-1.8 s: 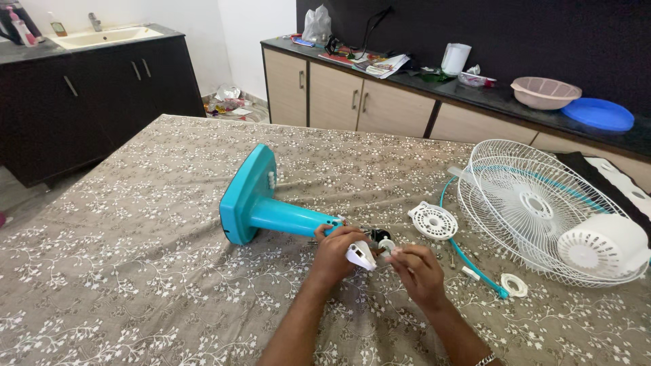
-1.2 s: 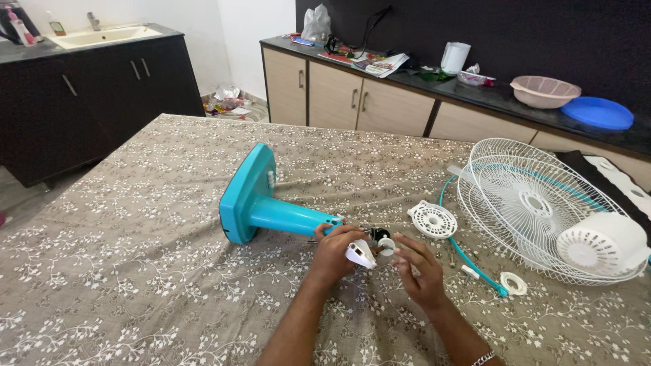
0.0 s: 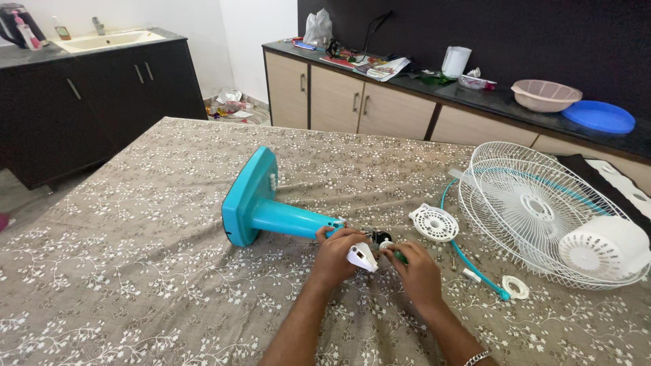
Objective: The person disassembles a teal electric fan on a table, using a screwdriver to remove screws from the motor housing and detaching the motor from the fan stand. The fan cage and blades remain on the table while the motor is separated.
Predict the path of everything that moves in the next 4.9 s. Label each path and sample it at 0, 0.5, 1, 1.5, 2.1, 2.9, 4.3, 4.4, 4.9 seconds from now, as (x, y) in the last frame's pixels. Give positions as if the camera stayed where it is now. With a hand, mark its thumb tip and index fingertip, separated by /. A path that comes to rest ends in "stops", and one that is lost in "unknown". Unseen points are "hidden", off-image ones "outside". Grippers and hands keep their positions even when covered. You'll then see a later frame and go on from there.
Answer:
black and silver fan motor: (372, 243) (373, 244) (374, 242) (374, 242) (374, 243) (370, 246) (362, 259) (362, 258) (374, 244)
green-handled screwdriver: (397, 254) (405, 252) (461, 247) (458, 261) (427, 249) (408, 248) hidden hidden (408, 243)
white plastic neck bracket: (361, 257) (361, 257) (361, 256) (361, 256) (357, 254) (350, 247) (323, 294) (323, 294) (329, 260)
left hand: (365, 259)/(367, 242) (365, 259)/(367, 242) (366, 258)/(366, 241) (367, 260)/(366, 242) (368, 262)/(364, 237) (360, 264)/(355, 231) (317, 230)/(313, 233) (317, 228)/(311, 230) (308, 224)/(304, 223)
right hand: (386, 255)/(391, 248) (396, 251)/(398, 242) (450, 250)/(451, 247) (448, 268)/(448, 267) (411, 247)/(410, 245) (398, 240)/(399, 240) (379, 242)/(371, 241) (379, 241)/(373, 241) (398, 236)/(396, 237)

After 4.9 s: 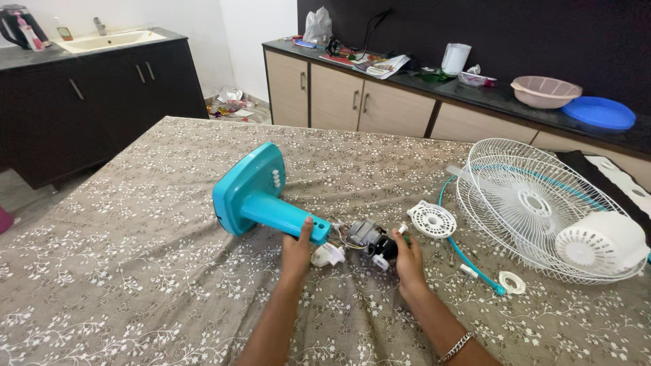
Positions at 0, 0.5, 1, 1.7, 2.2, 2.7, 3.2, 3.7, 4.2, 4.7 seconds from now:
teal fan stand: (260, 202) (268, 213) stops
black and silver fan motor: (372, 240) (379, 237) (369, 233) (363, 229) (374, 242) (370, 237) (368, 236) stops
green-handled screwdriver: (406, 239) (409, 243) (405, 248) (402, 243) (402, 235) (387, 241) (380, 239) (375, 233) (372, 228) (369, 231)
white plastic neck bracket: (328, 255) (334, 235) (324, 228) stops
left hand: (307, 221)/(303, 220) (314, 232)/(276, 236) (365, 266)/(363, 223) (368, 256)/(355, 216) (362, 253)/(374, 222) (364, 253)/(369, 218) (365, 251)/(368, 217) (365, 254)/(361, 225) stops
right hand: (396, 232)/(394, 233) (399, 236)/(397, 237) (395, 234)/(390, 232) (419, 230)/(404, 242) (398, 237)/(398, 231) (379, 243)/(385, 234) (371, 244)/(375, 230) (375, 239)/(376, 224) (373, 233)/(369, 217) (369, 235)/(367, 222)

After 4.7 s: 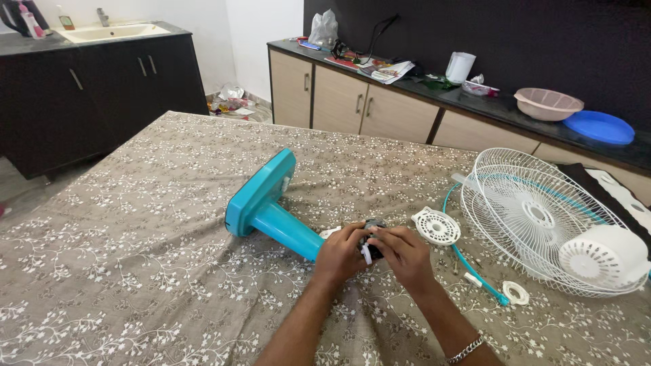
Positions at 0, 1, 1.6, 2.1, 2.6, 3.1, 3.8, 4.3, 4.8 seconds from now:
green-handled screwdriver: (376, 237) (374, 244) (376, 243) (377, 233) (376, 241) (377, 252) (376, 257) stops
right hand: (375, 240)/(374, 228) (371, 258)/(370, 249) (373, 253)/(373, 245) (377, 240)/(378, 226) (372, 257)/(373, 247) (372, 268)/(375, 263) (370, 275)/(375, 269) stops

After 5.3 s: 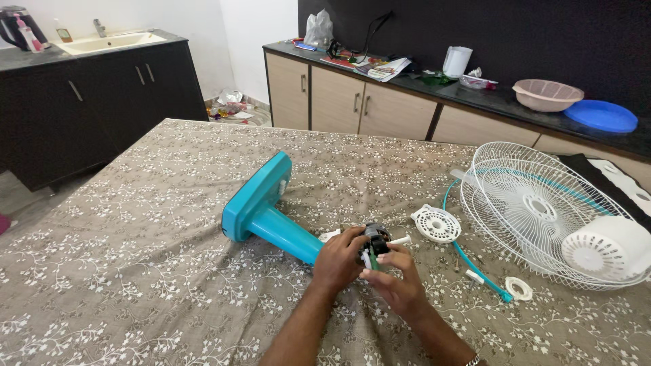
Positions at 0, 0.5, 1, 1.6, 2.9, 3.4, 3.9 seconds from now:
green-handled screwdriver: (373, 260) (372, 258) (371, 258) (371, 259) (374, 266) (404, 245) (405, 247)
left hand: (364, 263)/(367, 236) (365, 262)/(368, 237) (366, 265)/(368, 237) (369, 269)/(369, 238) (369, 270)/(371, 239) (361, 262)/(372, 240) (367, 261)/(378, 244)
right hand: (369, 278)/(367, 271) (365, 280)/(365, 275) (373, 276)/(370, 271) (372, 276)/(367, 268) (372, 274)/(370, 262) (400, 247)/(398, 233) (401, 248)/(405, 239)

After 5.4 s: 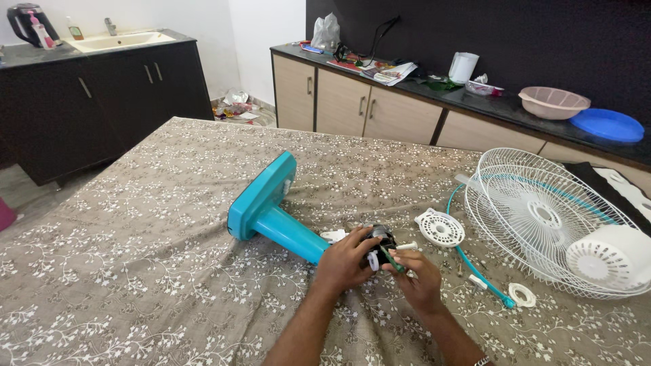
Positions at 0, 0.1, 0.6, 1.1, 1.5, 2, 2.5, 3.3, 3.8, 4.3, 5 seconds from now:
left hand: (374, 267)/(379, 237) (373, 267)/(378, 238) (375, 266)/(377, 239) (373, 268)/(376, 239) (374, 267)/(377, 238) (373, 267)/(378, 238) (375, 267)/(377, 239) (375, 266)/(376, 240) (374, 267)/(377, 239) (374, 267)/(376, 239) (373, 268)/(367, 229)
right hand: (385, 268)/(398, 259) (385, 267)/(397, 258) (388, 265)/(394, 258) (387, 267)/(391, 255) (392, 262)/(397, 257) (389, 264)/(394, 260) (382, 267)/(387, 260) (386, 266)/(390, 258) (385, 267)/(387, 261) (387, 264)/(391, 252) (381, 252)/(391, 242)

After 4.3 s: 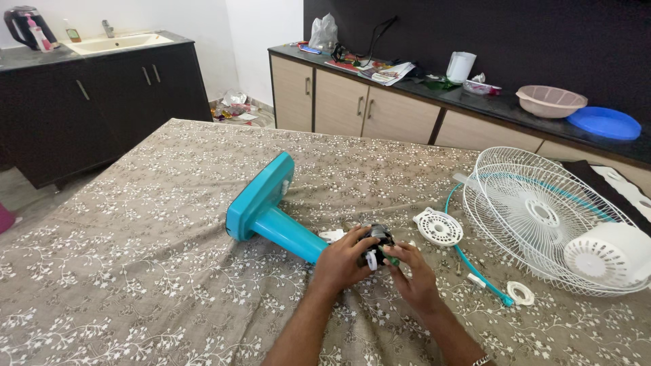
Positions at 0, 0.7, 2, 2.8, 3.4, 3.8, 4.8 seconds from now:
green-handled screwdriver: (391, 257) (393, 247) (377, 237) (465, 260) (468, 262) (462, 257) (417, 255)
left hand: (374, 267)/(375, 239) (373, 268)/(367, 229) (374, 268)/(364, 226) (372, 267)/(367, 229) (371, 268)/(365, 231) (373, 268)/(367, 230) (384, 281)/(383, 250)
right hand: (386, 264)/(390, 251) (380, 252)/(391, 242) (377, 249)/(385, 240) (453, 265)/(461, 271) (454, 262)/(461, 274) (449, 261)/(459, 267) (402, 261)/(400, 252)

